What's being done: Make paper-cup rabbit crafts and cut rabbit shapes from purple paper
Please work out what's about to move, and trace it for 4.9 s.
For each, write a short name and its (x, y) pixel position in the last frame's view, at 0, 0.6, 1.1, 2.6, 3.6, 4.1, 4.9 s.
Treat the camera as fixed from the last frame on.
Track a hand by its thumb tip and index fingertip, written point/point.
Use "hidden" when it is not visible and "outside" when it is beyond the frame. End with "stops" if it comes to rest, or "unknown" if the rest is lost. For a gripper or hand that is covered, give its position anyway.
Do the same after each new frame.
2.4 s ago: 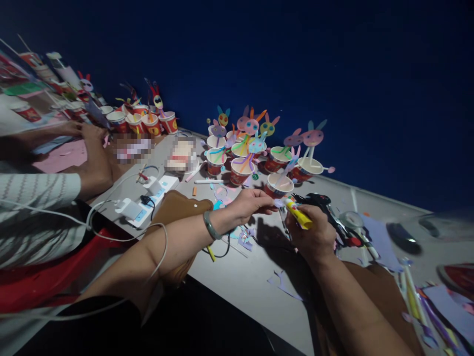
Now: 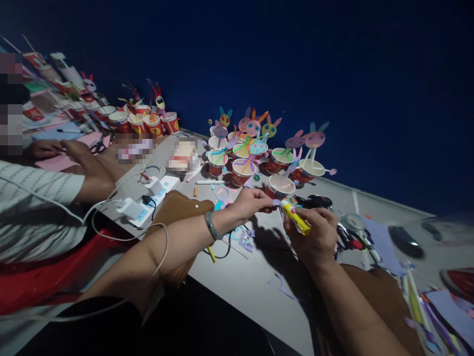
yellow glue stick: (296, 219) (304, 211) (309, 210) hidden (270, 233) stops
small purple paper cutout: (276, 203) (280, 206) (278, 204) (288, 215) (286, 212) (283, 210) (283, 209)
left hand: (276, 202)/(271, 203) (277, 205)/(273, 205) (276, 206)/(277, 205) (287, 216)/(287, 217) (289, 219)/(280, 213) (286, 209)/(277, 209) (284, 213)/(275, 210)
right hand: (285, 215)/(291, 212) (292, 208)/(299, 208) (297, 204)/(305, 207) (293, 215)/(288, 209) (290, 210)/(292, 216) (283, 212)/(287, 220) (285, 211)/(286, 216)

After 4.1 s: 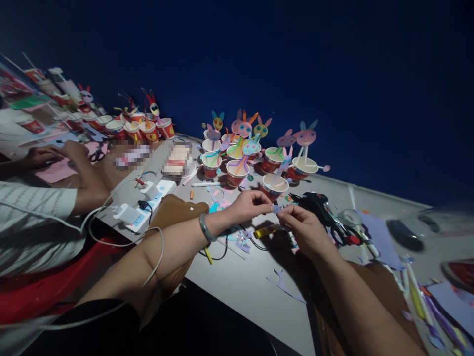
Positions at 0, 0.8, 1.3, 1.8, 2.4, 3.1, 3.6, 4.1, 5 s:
small purple paper cutout: (276, 209) (276, 207) (274, 205) (262, 187) (262, 186) (266, 186) (267, 191) (269, 193) (273, 199)
red paper cup with purple pink-eared rabbit: (273, 188) (273, 188) (273, 188) (273, 188) (275, 191) (277, 194) (274, 199) (275, 199) (282, 206)
left hand: (278, 208)/(270, 207) (277, 211)/(269, 208) (276, 207)/(268, 206) (263, 188)/(257, 189) (265, 188)/(258, 188) (270, 189)/(263, 189) (273, 193)/(264, 192) (275, 196)/(266, 197) (278, 203)/(268, 203)
right hand: (276, 210)/(281, 218) (277, 209)/(280, 214) (276, 207)/(276, 210) (279, 201)/(286, 186) (280, 199)/(281, 198) (284, 204)/(280, 197) (277, 209)/(275, 204) (282, 203)/(290, 208) (284, 200)/(283, 195)

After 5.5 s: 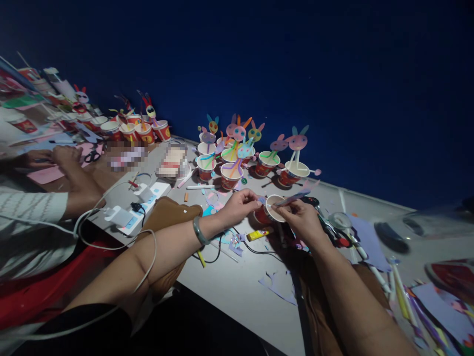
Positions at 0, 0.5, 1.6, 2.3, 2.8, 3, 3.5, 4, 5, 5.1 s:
right hand: (275, 205)/(275, 208) (272, 206)/(276, 211) (272, 207)/(272, 209) (272, 208)/(272, 208) (271, 208)/(271, 209) (271, 209)/(271, 209) (270, 208)/(269, 207) (270, 209)/(269, 207) (263, 215)/(265, 208) (265, 215)/(266, 210)

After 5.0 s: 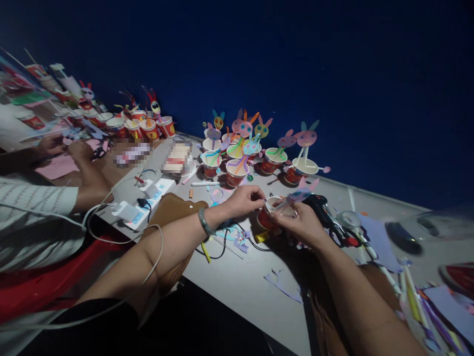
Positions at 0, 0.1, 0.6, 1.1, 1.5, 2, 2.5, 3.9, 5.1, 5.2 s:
right hand: (270, 212)/(271, 206) (272, 213)/(272, 207) (272, 213)/(273, 207) (269, 210)/(276, 197) (271, 206)/(278, 200) (269, 204)/(275, 211) (272, 206)/(263, 202) (272, 203)/(273, 205) stops

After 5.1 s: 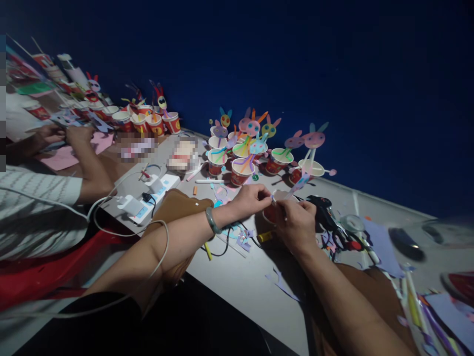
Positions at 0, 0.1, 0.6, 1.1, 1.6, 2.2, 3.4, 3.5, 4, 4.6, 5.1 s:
red paper cup with purple pink-eared rabbit: (276, 207) (275, 207) (277, 207) (276, 205) (276, 205) (274, 205) (276, 206) (276, 206) (283, 202) (277, 196) (271, 177)
left hand: (270, 199)/(271, 199) (270, 200)/(271, 200) (270, 196)/(270, 198) (270, 196)/(269, 200) (271, 196)/(271, 199) (264, 190)/(270, 194) (271, 194)/(273, 193) (274, 195)/(273, 194) (272, 216)/(275, 196) (281, 212)/(279, 191) (269, 207)/(268, 192)
right hand: (275, 205)/(275, 206) (275, 205)/(275, 206) (275, 204)/(276, 209) (273, 205)/(276, 210) (274, 206)/(275, 210) (277, 203)/(276, 205) (279, 202)/(279, 201) (278, 202)/(279, 201) (277, 202)/(278, 203) (286, 204)/(287, 197) (275, 181)/(274, 181)

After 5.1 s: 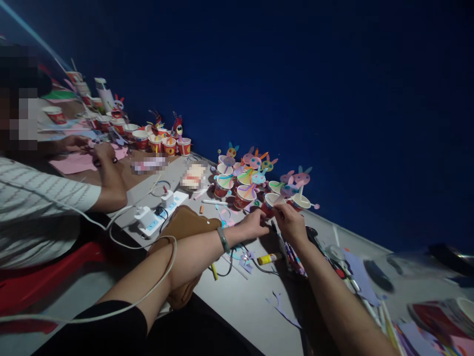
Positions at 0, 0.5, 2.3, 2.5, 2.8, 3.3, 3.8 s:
left hand: (267, 231)/(267, 217) (269, 235)/(270, 232) (261, 233)/(261, 234) (264, 234)/(258, 234) (263, 239)/(258, 238) (255, 251)/(252, 247) (259, 257)/(250, 252)
right hand: (274, 208)/(272, 208) (269, 203)/(267, 200) unknown

